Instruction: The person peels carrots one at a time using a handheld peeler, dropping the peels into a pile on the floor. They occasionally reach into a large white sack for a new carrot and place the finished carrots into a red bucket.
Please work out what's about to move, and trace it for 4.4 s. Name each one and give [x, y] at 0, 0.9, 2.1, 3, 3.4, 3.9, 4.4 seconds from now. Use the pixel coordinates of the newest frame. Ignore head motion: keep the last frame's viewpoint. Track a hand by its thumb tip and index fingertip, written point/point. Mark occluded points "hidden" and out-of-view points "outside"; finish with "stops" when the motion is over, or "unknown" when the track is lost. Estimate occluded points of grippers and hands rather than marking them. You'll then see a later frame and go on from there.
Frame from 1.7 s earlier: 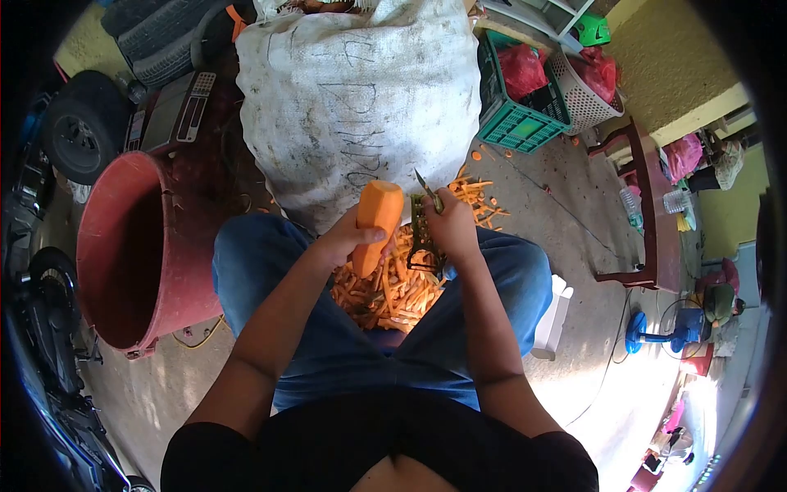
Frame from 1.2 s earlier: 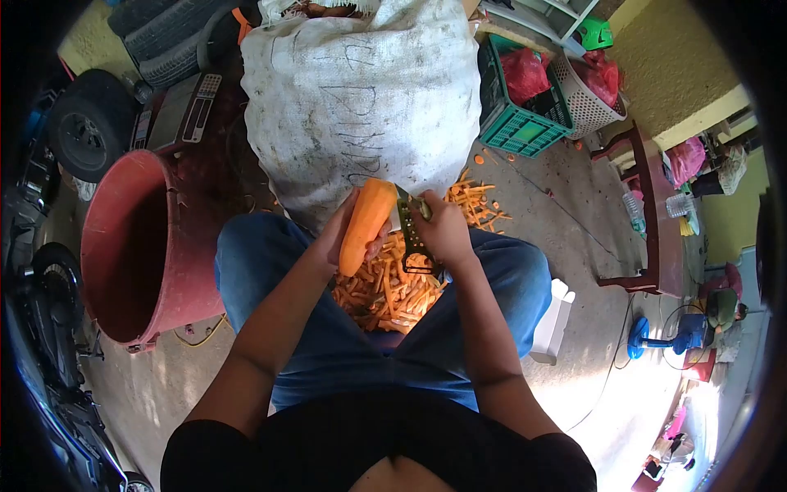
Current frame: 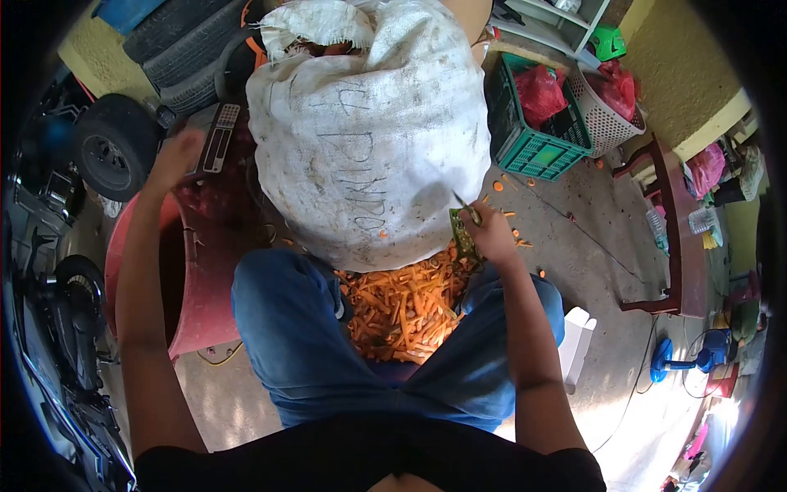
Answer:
large orange carrot: hidden hidden [279, 37] [406, 235] [396, 234] [402, 266] [415, 271]
green handheld peeler: [465, 240] [456, 225] [453, 222] [463, 249] [475, 230] [404, 253] [499, 226]
small paring knife: [469, 209] [455, 195] [456, 194] [480, 224] [512, 210] [439, 233] [531, 216]
left hand: [201, 146]/[202, 143] [361, 71]/[357, 64] [290, 24]/[272, 23] [376, 235]/[411, 259] [377, 229]/[406, 244] [393, 245]/[413, 258] [398, 259]/[415, 274]
right hand: [463, 214]/[471, 216] [455, 201]/[464, 204] [452, 198]/[461, 200] [468, 224]/[474, 224] [493, 204]/[484, 210] [425, 222]/[425, 223] [523, 207]/[517, 213]

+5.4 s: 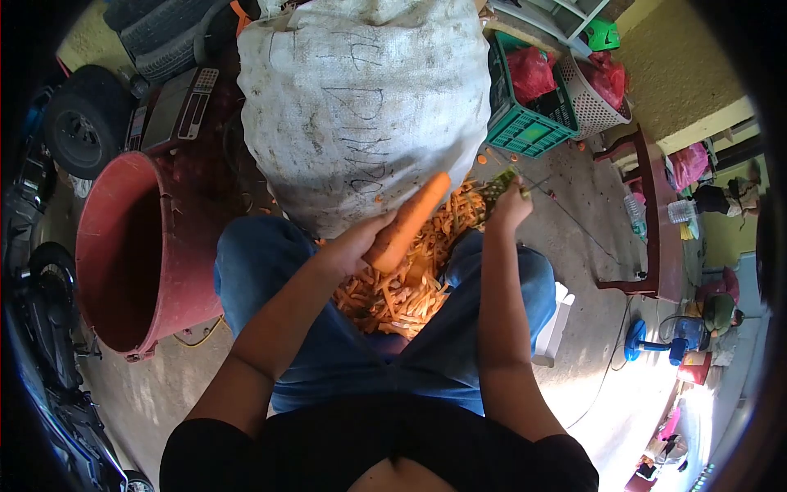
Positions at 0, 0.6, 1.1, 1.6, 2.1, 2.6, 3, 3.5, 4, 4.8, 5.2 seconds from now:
large orange carrot: [407, 224] [411, 257] [398, 227] [420, 245] [397, 225] [412, 257] [395, 220] [406, 255] [391, 238] [393, 223] [402, 254]
green handheld peeler: [492, 194] [479, 184] [412, 210] [502, 190] [442, 200] [486, 181] [419, 202] [480, 183] [392, 220] [425, 200] [466, 175]
small paring knife: [529, 188] [497, 189] [460, 192] [538, 190] [483, 192] [519, 177] [467, 191] [512, 177] [426, 202] [468, 186] [496, 171]
left hand: [395, 214]/[407, 228] [402, 230]/[414, 246] [392, 208]/[410, 220] [408, 230]/[416, 245] [393, 206]/[413, 218] [405, 233]/[411, 252] [391, 203]/[408, 218] [400, 228]/[413, 248] [387, 207]/[406, 218] [391, 206]/[411, 220] [399, 231]/[418, 247]
right hand: [516, 176]/[506, 182] [505, 175]/[496, 182] [444, 178]/[439, 182] [527, 176]/[520, 180] [460, 172]/[457, 176] [507, 168]/[505, 176] [451, 177]/[445, 179] [500, 168]/[497, 173] [413, 188]/[415, 190] [449, 176]/[444, 181] [483, 163]/[481, 169]

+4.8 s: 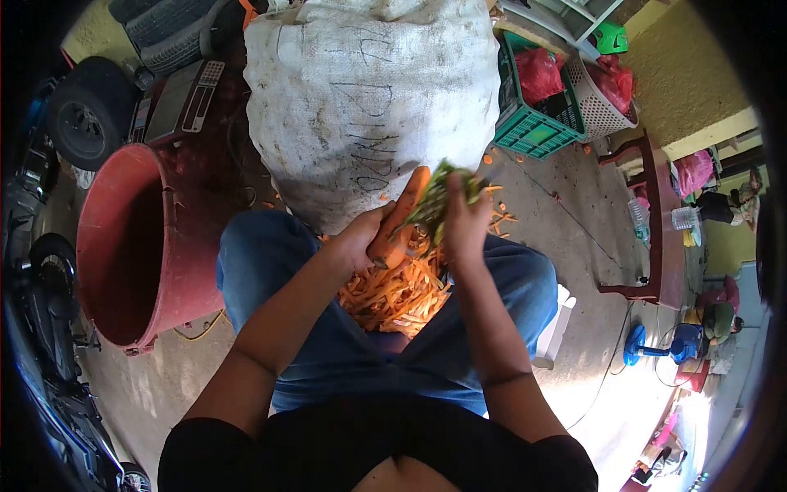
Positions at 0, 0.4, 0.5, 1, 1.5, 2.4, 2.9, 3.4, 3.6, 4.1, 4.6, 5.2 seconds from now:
large orange carrot: [398, 221] [407, 253] [406, 265] [395, 240] [416, 239] [405, 228] [417, 256] [397, 240] [413, 247] [408, 221] [414, 254] [409, 218]
green handheld peeler: [432, 199] [474, 175] [506, 179] [401, 217] [529, 181] [464, 190] [515, 183] [408, 215] [500, 178] [440, 219] [480, 195] [442, 249]
small paring knife: [476, 187] [503, 173] [541, 177] [438, 198] [566, 185] [509, 181] [546, 174] [446, 190] [533, 176] [493, 199] [515, 193] [448, 210]
left hand: [397, 205]/[416, 219] [404, 230]/[423, 246] [404, 234]/[418, 248] [395, 209]/[412, 216] [406, 225]/[421, 238] [400, 211]/[413, 224] [407, 231]/[422, 239] [396, 209]/[414, 214] [406, 224]/[422, 230] [402, 207]/[417, 217] [410, 233]/[425, 240] [404, 249]/[398, 218]
right hand: [457, 176]/[451, 181] [491, 164]/[489, 170] [529, 162]/[524, 169] [423, 187]/[422, 190] [553, 168]/[547, 173] [490, 169]/[485, 174] [534, 166]/[533, 174] [434, 183]/[434, 188] [525, 166]/[523, 171] [467, 188]/[463, 191] [501, 182]/[498, 187] [445, 217]/[451, 209]

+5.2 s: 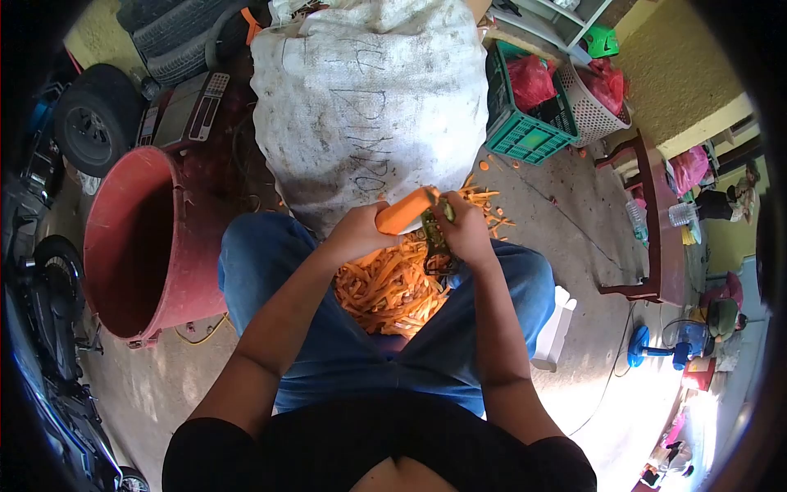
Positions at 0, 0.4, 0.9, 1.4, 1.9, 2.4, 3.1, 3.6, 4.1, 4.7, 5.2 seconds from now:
large orange carrot: [403, 213] [405, 220] [401, 224] [381, 210] [401, 231] [395, 216] [416, 265] [361, 210] [378, 210] [408, 283] [326, 206]
green handheld peeler: [435, 241] [434, 248] [425, 249] [403, 255] [423, 250] [422, 254] [425, 230] [411, 238] [407, 249] [418, 234] [410, 253]
small paring knife: [440, 204] [437, 210] [435, 216] [423, 205] [440, 199] [411, 222] [430, 208] [415, 205] [397, 219] [420, 204] [397, 222]
left hand: [399, 241]/[394, 214] [400, 248]/[389, 220] [407, 253]/[398, 230] [371, 200]/[373, 184] [387, 254]/[391, 225] [389, 236]/[389, 205] [403, 287]/[419, 262] [362, 231]/[361, 205] [374, 232]/[373, 207] [395, 289]/[411, 266] [328, 222]/[319, 196]
right hand: [437, 211]/[443, 203] [434, 218]/[441, 209] [420, 217]/[423, 214] [400, 221]/[393, 210] [422, 207]/[420, 204] [415, 230]/[423, 219] [421, 212]/[428, 207] [407, 210]/[411, 207] [400, 228]/[411, 219] [413, 214]/[422, 209] [406, 232]/[411, 227]

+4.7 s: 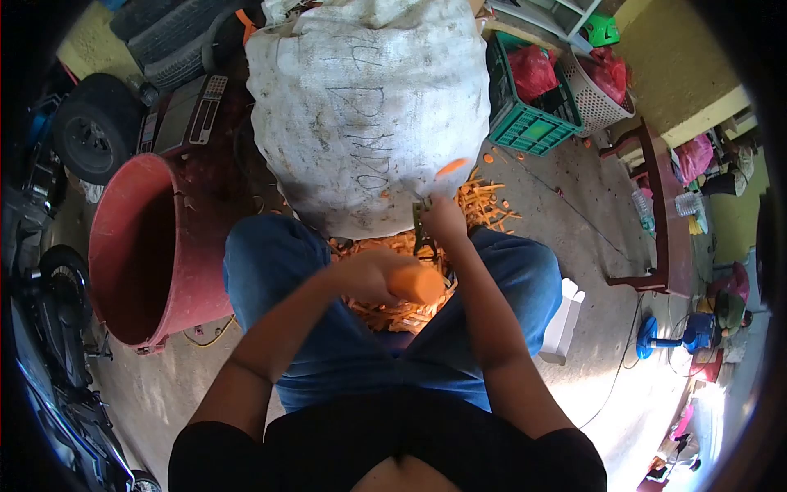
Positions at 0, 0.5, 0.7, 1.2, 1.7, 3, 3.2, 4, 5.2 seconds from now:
large orange carrot: [413, 283] [327, 207] [166, 216] hidden hidden hidden hidden hidden hidden
thick orange carrot: hidden hidden hidden hidden hidden [330, 68] [385, 178] [401, 218] [416, 247]
green handheld peeler: [423, 231] [416, 251] [417, 251] [450, 240] [458, 216] [461, 193] [474, 192] [452, 196] [464, 187]
small paring knife: [424, 200] [402, 219] [403, 218] [450, 209] [450, 184] [470, 169] [503, 169] [489, 179] [493, 182]
left hand: [401, 289]/[416, 265] [329, 224]/[320, 198] [175, 221]/[160, 209] [246, 89]/[244, 72] [339, 16]/[333, 18] [326, 16]/[360, 37] [370, 132]/[397, 147] [405, 206]/[416, 209] [418, 221]/[437, 240]
right hand: [417, 211]/[426, 206] [411, 229]/[415, 224] [408, 227]/[417, 223] [442, 213]/[445, 210] [455, 193]/[458, 188] [461, 170]/[461, 171] [487, 168]/[483, 171] [467, 175]/[456, 177] [482, 172]/[480, 179]

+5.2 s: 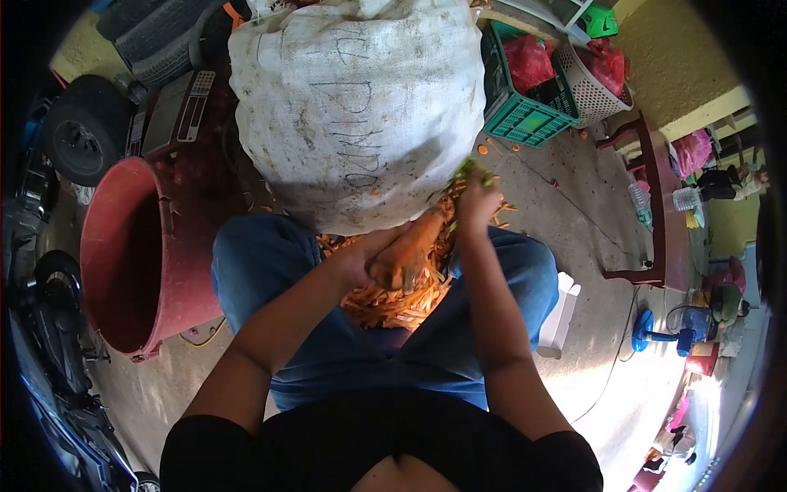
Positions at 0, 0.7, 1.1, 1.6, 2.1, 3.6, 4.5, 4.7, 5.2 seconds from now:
thick orange carrot: [407, 250] [401, 250] [390, 237] [393, 235] [405, 249] [394, 245] [396, 241] [385, 243] [392, 236]
green handheld peeler: [457, 184] [464, 177] [404, 210] [452, 185] [487, 178] [433, 188] [481, 179] [392, 217] [465, 174]
small paring knife: [488, 180] [492, 175] [447, 185] [489, 174] [523, 171] [467, 176] [519, 169] [430, 192] [507, 170]
left hand: [409, 223]/[429, 242] [399, 225]/[412, 244] [392, 204]/[410, 213] [392, 207]/[408, 220] [397, 218]/[411, 231] [395, 217]/[408, 233] [397, 216]/[414, 233] [389, 204]/[408, 218] [390, 207]/[405, 226]
right hand: [477, 169]/[475, 176] [484, 164]/[484, 172] [431, 175]/[427, 181] [473, 164]/[464, 169] [503, 157]/[498, 165] [457, 165]/[456, 172] [502, 158]/[492, 164] [419, 183]/[417, 184] [497, 158]/[491, 168]

